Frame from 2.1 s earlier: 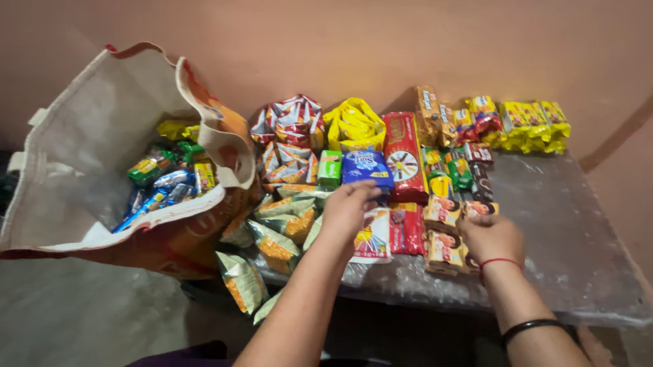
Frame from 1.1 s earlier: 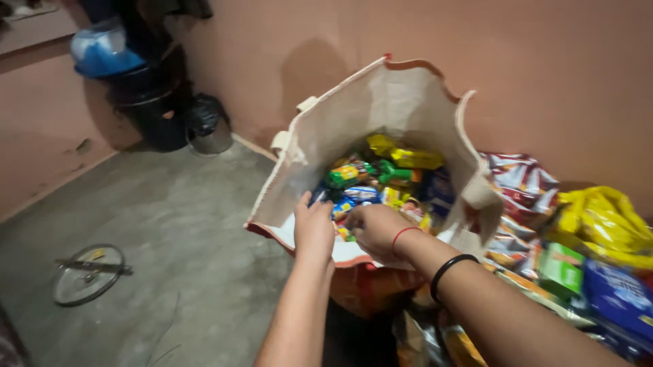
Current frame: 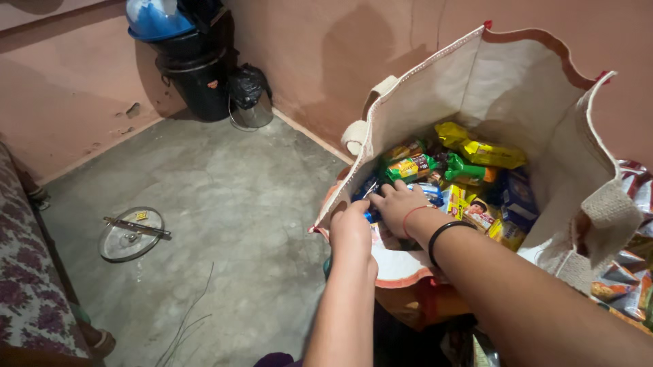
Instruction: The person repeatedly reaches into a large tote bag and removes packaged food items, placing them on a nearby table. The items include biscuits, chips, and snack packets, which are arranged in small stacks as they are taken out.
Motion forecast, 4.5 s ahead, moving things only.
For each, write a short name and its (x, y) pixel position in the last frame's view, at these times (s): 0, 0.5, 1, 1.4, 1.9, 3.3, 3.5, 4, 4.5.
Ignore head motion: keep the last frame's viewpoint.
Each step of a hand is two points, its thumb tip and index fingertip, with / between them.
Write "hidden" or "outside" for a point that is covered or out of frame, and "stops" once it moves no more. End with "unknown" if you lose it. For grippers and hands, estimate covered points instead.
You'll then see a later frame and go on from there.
blue biscuit packet: (371, 207) (415, 194) outside hidden hidden outside outside outside outside
left hand: (364, 199)/(367, 196) (383, 194)/(391, 190) (548, 214)/(551, 230) outside outside outside outside outside outside
right hand: (393, 226)/(372, 199) (424, 217)/(433, 190) (632, 247)/(600, 247) outside outside outside outside outside outside

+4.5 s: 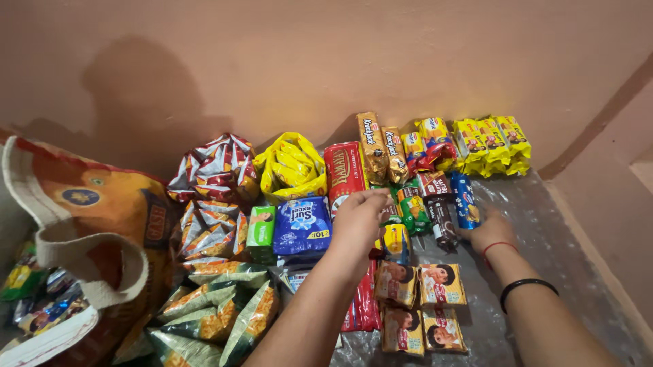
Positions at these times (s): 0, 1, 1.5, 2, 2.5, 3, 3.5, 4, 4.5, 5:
green and orange biscuit packet: (20, 277) (20, 277) (20, 277) (20, 277) (40, 265) (4, 252) outside (189, 316) (378, 272) (442, 210)
left hand: (383, 197)/(388, 193) (116, 168)/(138, 150) outside outside outside outside/(16, 295) outside/(5, 250) (219, 258)/(241, 247) (343, 261)/(355, 231) (332, 235)/(337, 214)
right hand: (459, 234)/(480, 205) (196, 186)/(191, 170) (56, 284)/(55, 272) (78, 261)/(47, 250) (77, 255)/(60, 248) (41, 274)/(68, 257) outside (250, 283)/(271, 243) (406, 270)/(405, 255) (442, 212)/(446, 214)

